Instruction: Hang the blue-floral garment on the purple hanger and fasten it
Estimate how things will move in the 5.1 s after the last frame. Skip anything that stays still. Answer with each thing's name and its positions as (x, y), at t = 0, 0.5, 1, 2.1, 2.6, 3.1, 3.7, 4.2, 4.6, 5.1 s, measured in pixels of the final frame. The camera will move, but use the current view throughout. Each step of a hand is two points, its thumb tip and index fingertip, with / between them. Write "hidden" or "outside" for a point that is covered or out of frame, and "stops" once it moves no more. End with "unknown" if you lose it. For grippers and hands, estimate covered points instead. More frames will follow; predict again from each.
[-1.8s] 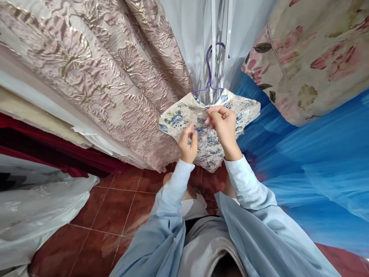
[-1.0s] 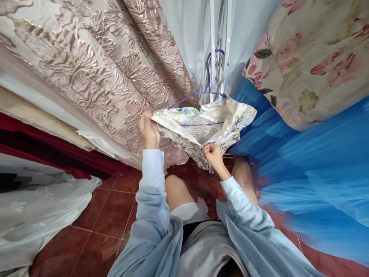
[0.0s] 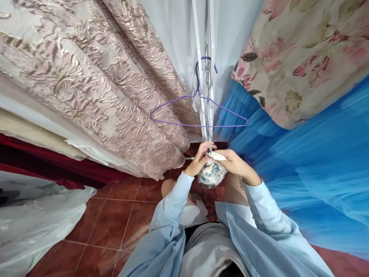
blue-floral garment: (212, 171) (227, 155) (214, 149) (206, 142) (203, 144) (208, 143) (208, 143) (205, 143) (207, 140) (197, 181)
purple hanger: (199, 102) (199, 102) (199, 102) (199, 102) (196, 100) (197, 100) (198, 102) (199, 99) (197, 91) (168, 120)
left hand: (209, 157)/(213, 150) (209, 162)/(210, 160) (181, 156)/(181, 155) (164, 120)/(160, 120) (162, 120)/(159, 120) (161, 121)/(154, 123) (158, 135)/(156, 135) (175, 98)/(172, 90) (181, 96)/(181, 97) (172, 110)/(174, 126)
right hand: (212, 159)/(214, 163) (244, 116)/(245, 121) (232, 114)/(230, 119) unknown

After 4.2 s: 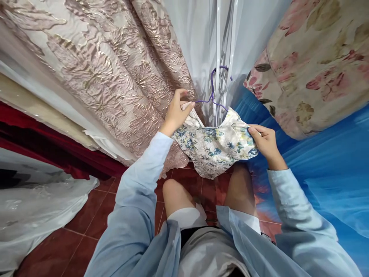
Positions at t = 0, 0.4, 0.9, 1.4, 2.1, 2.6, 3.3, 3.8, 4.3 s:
blue-floral garment: (213, 145) (216, 142) (204, 180) (210, 154) (212, 149) (213, 146) (218, 147) (222, 142) (221, 140)
purple hanger: (212, 102) (212, 95) (182, 119) (240, 97) (222, 106) (225, 104) stops
left hand: (189, 100)/(186, 92) (196, 99)/(195, 99) (186, 110)/(185, 126) (265, 88)/(258, 110) (190, 144)/(203, 144) (201, 165)/(200, 162) (203, 169)/(204, 171) (213, 169)/(212, 166) (219, 173)/(219, 173)
right hand: (249, 128)/(244, 130) (262, 111)/(262, 130) (205, 165)/(213, 177) (233, 176)/(234, 189) (218, 172)/(216, 172) (210, 156)/(213, 163) (213, 156)/(215, 160) (214, 166)/(216, 172) (219, 151)/(222, 159)

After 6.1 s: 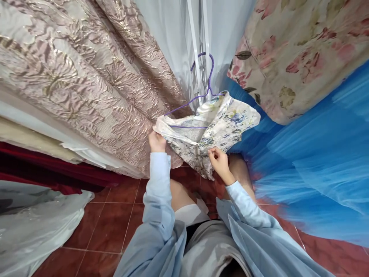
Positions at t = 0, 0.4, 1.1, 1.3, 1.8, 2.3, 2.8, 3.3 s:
blue-floral garment: (208, 135) (222, 131) (241, 130) (237, 143) (235, 176) (237, 171) (203, 145) (206, 141)
left hand: (157, 123)/(160, 120) (186, 141)/(189, 138) (197, 131)/(191, 121) (197, 134)/(191, 123) (223, 189)/(224, 190) (212, 185)/(214, 187) (160, 117)/(163, 120) (176, 106)/(181, 105)
right hand: (209, 152)/(209, 156) (207, 156)/(207, 147) (243, 129)/(242, 130) (231, 148)/(230, 146) (245, 149)/(245, 152) (247, 149)/(253, 151) (230, 144)/(232, 143) (224, 130)/(222, 129)

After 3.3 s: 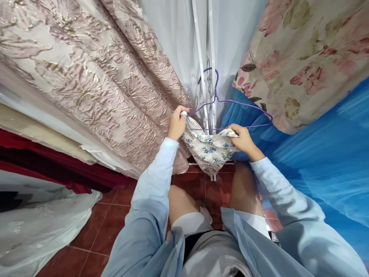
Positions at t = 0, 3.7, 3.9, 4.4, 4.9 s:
blue-floral garment: (210, 148) (203, 146) (205, 144) (205, 139) (206, 136)
left hand: (182, 113)/(187, 113) (189, 174)/(189, 172) (209, 177)/(209, 173) (208, 174)/(208, 173) (202, 173)/(203, 171)
right hand: (229, 137)/(227, 136) (209, 172)/(211, 176) (206, 180)/(207, 183) (208, 155)/(210, 155) (205, 146)/(207, 149)

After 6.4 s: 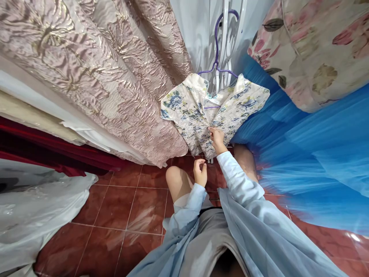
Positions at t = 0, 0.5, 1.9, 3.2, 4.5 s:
blue-floral garment: (210, 115) (210, 114) (214, 121) (225, 130) (228, 135)
left hand: (204, 164)/(205, 162) (206, 157)/(205, 152) (203, 123)/(200, 114) (192, 127)/(196, 126) (201, 152)/(201, 152)
right hand: (208, 129)/(209, 129) (207, 136)/(209, 140) (219, 102)/(218, 107) (208, 144)/(213, 130) (238, 88)/(240, 94)

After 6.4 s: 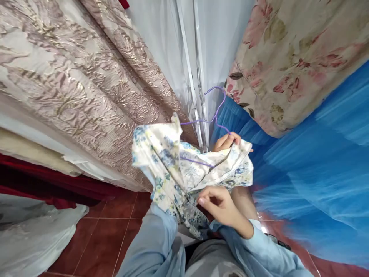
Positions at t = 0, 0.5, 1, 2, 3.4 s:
blue-floral garment: (184, 171) (195, 166) (200, 156) (211, 147) (207, 148)
right hand: (198, 199)/(199, 205) (203, 195)/(208, 202) (204, 176)/(205, 175) (211, 183)/(212, 188) (207, 135)/(209, 142)

